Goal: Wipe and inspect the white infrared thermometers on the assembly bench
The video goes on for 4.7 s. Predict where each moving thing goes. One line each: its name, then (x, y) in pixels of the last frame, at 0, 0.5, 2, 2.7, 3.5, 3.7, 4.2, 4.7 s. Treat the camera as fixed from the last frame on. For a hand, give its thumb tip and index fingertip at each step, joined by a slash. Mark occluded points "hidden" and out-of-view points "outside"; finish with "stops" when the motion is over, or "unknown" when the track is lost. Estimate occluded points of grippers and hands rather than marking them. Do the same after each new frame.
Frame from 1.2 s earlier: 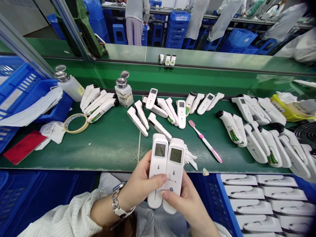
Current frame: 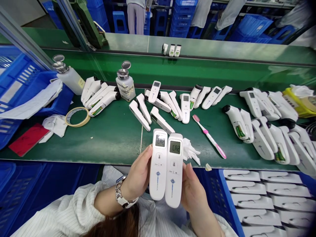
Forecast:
white infrared thermometer with green batteries: (159, 165) (147, 163) (142, 152) (146, 151) (141, 147) stops
white infrared thermometer with blue and green batteries: (174, 170) (168, 159) (145, 136) (153, 141) (152, 140) (152, 140) stops
white wiping cloth: (190, 151) (190, 151) (171, 178) (168, 184) (163, 185) (167, 180) (170, 177) (166, 186)
left hand: (152, 146)/(166, 149) (151, 149)/(157, 148) (149, 140)/(149, 139) (161, 153)/(160, 154) (155, 148)/(157, 145) (155, 149)/(157, 146) (156, 151)/(160, 149) (157, 152)/(159, 152)
right hand: (186, 163)/(170, 159) (167, 159)/(163, 148) (167, 173)/(171, 171) (173, 171)/(170, 171) (156, 175)/(158, 177) (158, 174)/(159, 176) (161, 174)/(163, 176) (162, 178)/(163, 178)

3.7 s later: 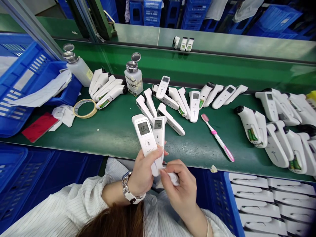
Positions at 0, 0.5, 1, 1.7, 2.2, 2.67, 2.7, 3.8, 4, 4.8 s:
white infrared thermometer with green batteries: (148, 144) (149, 146) (149, 145) (151, 145) (151, 146) (156, 151) stops
white infrared thermometer with blue and green batteries: (159, 137) (161, 138) (161, 138) (162, 138) (163, 139) (170, 146) (170, 146) (170, 152) stops
white wiping cloth: (172, 178) (175, 176) (172, 185) (174, 182) (180, 174) (188, 171) (188, 171) (184, 164) (175, 168) (171, 190)
left hand: (161, 146)/(164, 143) (163, 148)/(166, 146) (164, 149)/(165, 149) (165, 148)/(166, 148) (164, 148)/(167, 147) (167, 151)/(171, 158) (167, 151)/(171, 159) (159, 146)/(164, 160) (159, 146)/(164, 158) (161, 148)/(165, 160)
right hand: (162, 171)/(164, 173) (166, 172)/(168, 174) (167, 175)/(168, 176) (165, 174)/(166, 176) (172, 169)/(173, 170) (181, 166)/(183, 167) (180, 166)/(182, 167) (182, 165)/(183, 161) (172, 171)/(170, 167) (173, 185)/(166, 186)

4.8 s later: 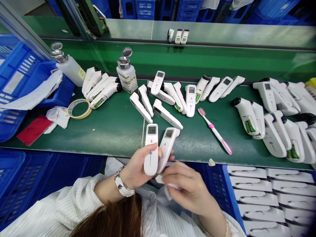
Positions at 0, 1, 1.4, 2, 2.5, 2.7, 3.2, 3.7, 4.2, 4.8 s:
white infrared thermometer with green batteries: (151, 149) (151, 149) (149, 149) (158, 156) (160, 153) (160, 154) (163, 158) (161, 156) stops
white infrared thermometer with blue and green batteries: (166, 149) (167, 155) (165, 154) (173, 166) (172, 156) (171, 156) (173, 161) stops
white wiping cloth: (166, 185) (171, 149) (183, 157) (203, 126) stops
left hand: (157, 144)/(161, 155) (157, 144)/(161, 154) (154, 144)/(159, 152) (169, 175)/(170, 157) (161, 156)/(166, 148) (160, 159)/(165, 147) (164, 168)/(167, 147) (166, 171)/(165, 150) (166, 169)/(159, 150) (161, 163)/(161, 146)
right hand: (169, 180)/(162, 181) (174, 161)/(167, 155) (189, 168)/(184, 162) (185, 152)/(167, 147) (182, 148)/(176, 138) (178, 151)/(177, 138) (172, 157)/(168, 148) (169, 157)/(168, 148) (171, 155)/(168, 145) (178, 150)/(171, 146)

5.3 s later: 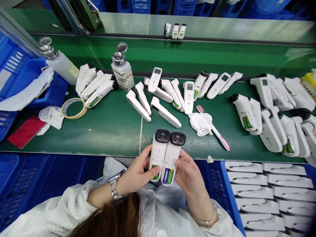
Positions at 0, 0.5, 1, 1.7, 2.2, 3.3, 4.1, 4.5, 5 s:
white infrared thermometer with green batteries: (158, 156) (155, 153) (156, 154) (155, 157) (154, 159) (148, 159) (142, 172) (143, 173) (144, 151)
white infrared thermometer with blue and green batteries: (171, 159) (171, 159) (171, 158) (172, 159) (172, 160) (168, 159) (172, 174) (171, 174) (166, 177)
left hand: (161, 168)/(159, 146) (156, 162)/(157, 142) (158, 165)/(160, 144) (152, 159)/(158, 147) (149, 151)/(155, 149) (160, 167)/(152, 152) (144, 159)/(154, 165) (142, 157)/(155, 165) (162, 157)/(154, 146)
right hand: (174, 159)/(168, 148) (177, 157)/(171, 144) (175, 159)/(173, 144) (174, 161)/(172, 146) (176, 156)/(171, 147) (177, 155)/(173, 140) (173, 173)/(162, 171) (172, 171)/(161, 171) (163, 174)/(156, 174)

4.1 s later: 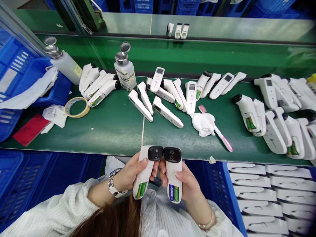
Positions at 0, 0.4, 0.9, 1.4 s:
white infrared thermometer with green batteries: (145, 171) (145, 172) (147, 150) (139, 144)
white infrared thermometer with blue and green batteries: (174, 174) (173, 174) (168, 177) (199, 153)
left hand: (147, 158)/(156, 164) (145, 156)/(157, 164) (164, 156)/(156, 146) (153, 142)/(146, 134)
right hand: (176, 173)/(164, 171) (175, 171)/(164, 170) (166, 174)/(158, 173) (190, 153)/(196, 136)

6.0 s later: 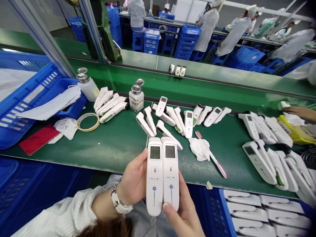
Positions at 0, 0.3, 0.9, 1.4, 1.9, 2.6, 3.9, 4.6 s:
white wiping cloth: (200, 149) (200, 149) (200, 149) (196, 146) (158, 167) (192, 162) (147, 193) (174, 177)
white infrared thermometer: (155, 177) (155, 177) (155, 175) (152, 174) (155, 173) (152, 169) (144, 166) (141, 169)
white infrared thermometer: (171, 175) (171, 175) (171, 180) (171, 181) (167, 172) (166, 171) (158, 163) (160, 166)
left hand: (150, 148)/(170, 152) (152, 151)/(172, 155) (149, 150)/(171, 151) (145, 149)/(160, 142) (147, 148)/(164, 146) (145, 143)/(161, 143) (134, 140)/(153, 142) (134, 139)/(154, 144)
right hand: (168, 201)/(177, 171) (168, 199)/(178, 169) (184, 196)/(183, 168) (194, 151)/(191, 148) (163, 176)/(154, 171) (199, 172)/(200, 161) (157, 203)/(148, 192) (183, 187)/(175, 178)

